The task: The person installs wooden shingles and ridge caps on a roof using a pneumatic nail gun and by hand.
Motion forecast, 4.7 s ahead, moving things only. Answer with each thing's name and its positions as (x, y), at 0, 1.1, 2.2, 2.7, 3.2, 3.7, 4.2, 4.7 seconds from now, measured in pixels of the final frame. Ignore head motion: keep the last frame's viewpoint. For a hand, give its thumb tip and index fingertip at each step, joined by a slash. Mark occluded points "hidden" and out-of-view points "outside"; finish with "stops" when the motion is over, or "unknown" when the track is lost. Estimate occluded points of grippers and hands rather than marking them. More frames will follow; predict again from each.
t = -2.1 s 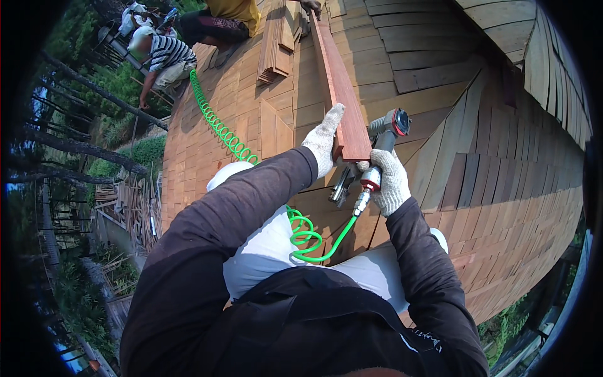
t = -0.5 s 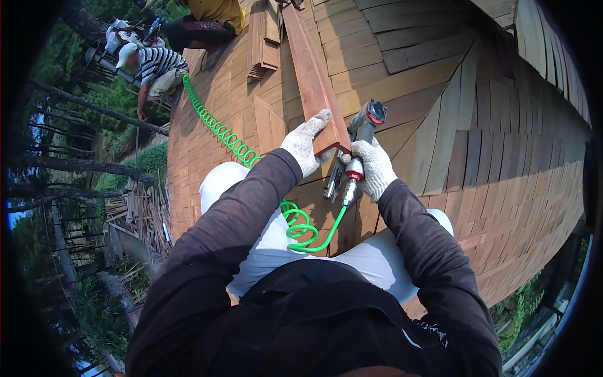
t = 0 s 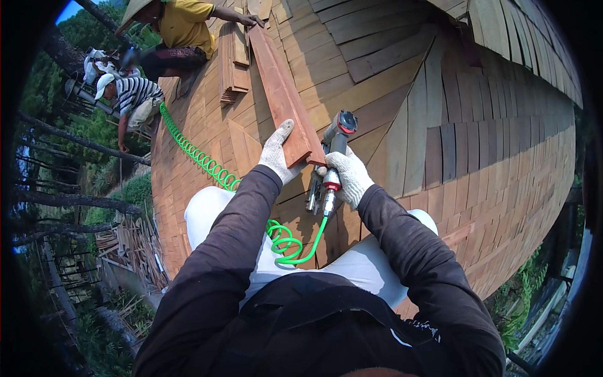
long reddish wooden ridge cap: (281, 94) (292, 89) (296, 91) (295, 92) (294, 92) (293, 91) (295, 92) (304, 98)
pneumatic nail gun with green hose: (334, 151) (406, 120) (366, 125) (364, 126) (364, 125) (364, 126) (365, 126) (391, 128)
left hand: (289, 122)/(301, 125) (303, 115)/(323, 117) (317, 120)/(327, 123) (316, 123)/(326, 125) (316, 123)/(324, 125) (317, 124)/(328, 126) (320, 126)/(328, 127) (331, 133)/(336, 132)
right hand: (328, 158)/(329, 144) (384, 133)/(391, 118) (345, 163)/(347, 147) (345, 163)/(346, 147) (346, 163)/(348, 147) (346, 164)/(348, 147) (352, 164)/(350, 141) (378, 167)/(386, 131)

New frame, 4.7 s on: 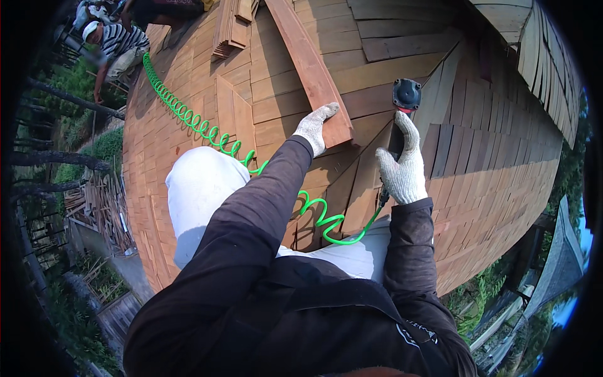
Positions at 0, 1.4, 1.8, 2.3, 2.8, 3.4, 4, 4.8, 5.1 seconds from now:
long reddish wooden ridge cap: (309, 64) (299, 46) (304, 58) (306, 63) (310, 63) (307, 61) (308, 60) (302, 61) (295, 60)
pneumatic nail gun with green hose: (403, 115) (409, 133) (408, 124) (387, 123) (368, 127) (358, 120) (363, 119) (399, 121) (401, 123)
left hand: (331, 105)/(336, 105) (340, 108)/(344, 104) (333, 105)/(338, 105) (332, 105)/(337, 104) (336, 106)/(345, 106) (333, 112)/(344, 111) (338, 107)/(345, 106) (322, 108)/(327, 95) (312, 105)/(313, 93)
right hand: (382, 151)/(398, 117) (405, 133)/(409, 133) (403, 138)/(405, 133) (385, 151)/(389, 138) (382, 151)/(383, 141) (380, 146)/(382, 134) (382, 147)/(385, 137) (395, 133)/(399, 136) (394, 135)/(399, 137)

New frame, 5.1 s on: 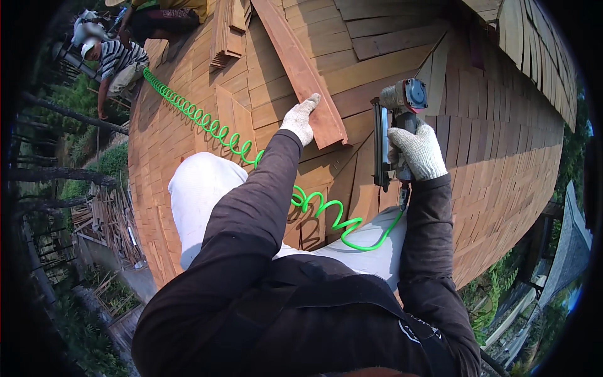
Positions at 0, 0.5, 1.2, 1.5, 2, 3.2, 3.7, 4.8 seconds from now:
long reddish wooden ridge cap: (297, 66) (313, 79) (315, 97) (314, 94) (316, 86) (312, 91) (301, 80) (310, 92)
pneumatic nail gun with green hose: (399, 119) (396, 100) (401, 109) (396, 111) (377, 109) (352, 90) (322, 71) (365, 72)
left hand: (315, 109)/(316, 98) (333, 115)/(339, 113) (335, 121)/(338, 118) (332, 116)/(335, 115) (345, 118)/(344, 110) (341, 112)/(342, 112) (345, 113)/(346, 112) (343, 115)/(333, 110)
right hand: (393, 130)/(398, 133) (391, 122)/(394, 116) (398, 127)/(403, 126) (395, 133)/(398, 129) (382, 131)/(382, 124) (367, 111)/(368, 103) (341, 91)/(344, 84) (370, 92)/(373, 87)

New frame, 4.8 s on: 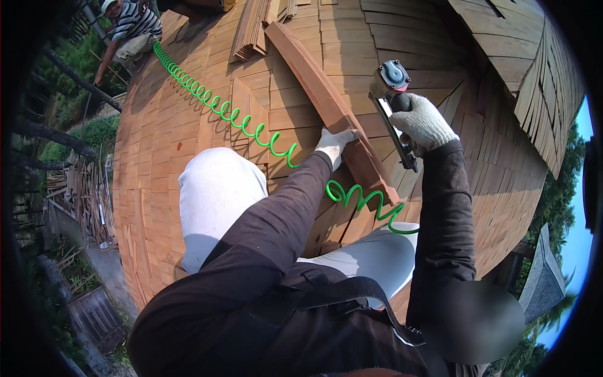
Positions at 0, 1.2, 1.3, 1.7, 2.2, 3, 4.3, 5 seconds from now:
long reddish wooden ridge cap: (328, 104) (313, 41) (301, 11) outside (375, 96) (344, 108) (356, 112) (355, 115)
pneumatic nail gun with green hose: (395, 100) (457, 156) (455, 152) (453, 148) (475, 187) (475, 178) (447, 158) (447, 156)
left hand: (356, 132)/(344, 125) (314, 44)/(301, 33) (313, 26)/(292, 9) outside (320, 94)/(332, 61) (298, 119)/(309, 87) (345, 127)/(343, 102) (346, 128)/(345, 104)
right hand: (397, 119)/(397, 114) (451, 158)/(450, 160) (451, 157)/(450, 158) (451, 154)/(455, 150) (477, 178)/(477, 179) (472, 173)/(472, 174) (435, 160)/(439, 160) (435, 159)/(438, 158)

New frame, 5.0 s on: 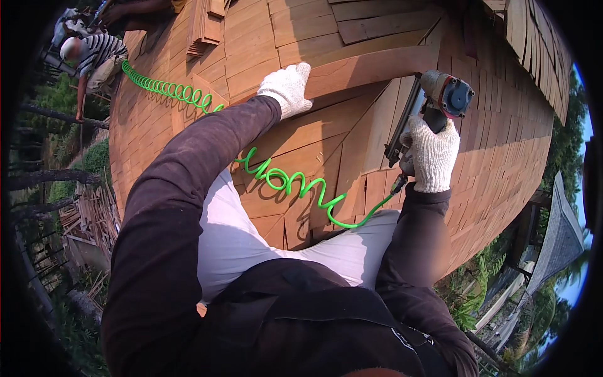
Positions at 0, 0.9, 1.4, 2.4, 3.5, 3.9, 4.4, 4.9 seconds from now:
long reddish wooden ridge cap: (316, 82) (308, 71) (307, 76) (308, 76) (340, 65) (326, 66) (338, 71) (328, 71)
pneumatic nail gun with green hose: (432, 111) (422, 113) (351, 109) (400, 104) (402, 100) (403, 103) (385, 101) (380, 99)
left hand: (308, 99)/(302, 72) (301, 92)/(298, 54) (301, 95)/(294, 61) (299, 98)/(292, 58) (312, 90)/(309, 52) (300, 95)/(303, 52) (313, 99)/(324, 51) (304, 99)/(319, 53)
right hand: (416, 117)/(420, 115) (410, 118)/(414, 114) (347, 131)/(356, 116) (382, 116)/(389, 111) (386, 111)/(397, 103) (386, 111)/(396, 105) (371, 112)/(378, 106) (368, 109)/(376, 101)

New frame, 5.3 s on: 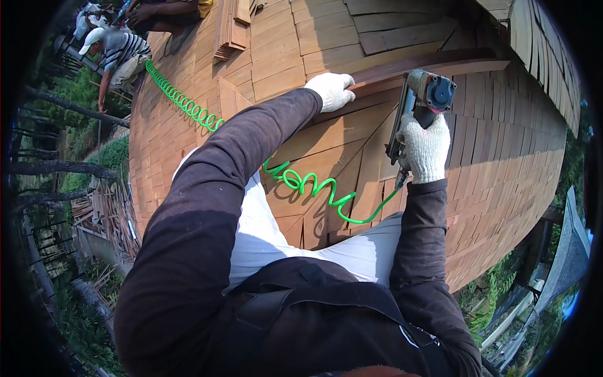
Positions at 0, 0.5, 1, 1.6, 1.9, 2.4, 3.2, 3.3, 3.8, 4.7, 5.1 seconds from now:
long reddish wooden ridge cap: (369, 79) (362, 75) (363, 75) (367, 78) (366, 79) (368, 79) (363, 69) (358, 67) (348, 71) (352, 69) (354, 60)
pneumatic nail gun with green hose: (420, 111) (427, 112) (419, 109) (420, 110) (419, 111) (417, 113) (419, 118) (419, 115) (413, 117) (462, 135) (442, 204)
left hand: (354, 97)/(349, 87) (348, 75)/(341, 80) (359, 85)/(341, 79) (358, 83)/(347, 87) (359, 83)/(348, 89) (359, 82)/(348, 88) (348, 91)/(330, 59) (344, 95)/(328, 58) (340, 97)/(324, 64) (331, 102)/(323, 61) (321, 98)/(315, 58)
right hand: (409, 116)/(415, 109) (415, 118)/(418, 115) (406, 113)/(408, 113) (409, 114)/(411, 111) (409, 115)/(411, 114) (408, 112)/(409, 113) (414, 113)/(413, 116) (413, 112)/(411, 113) (409, 108)/(409, 110) (453, 131)/(452, 131) (436, 194)/(438, 199)

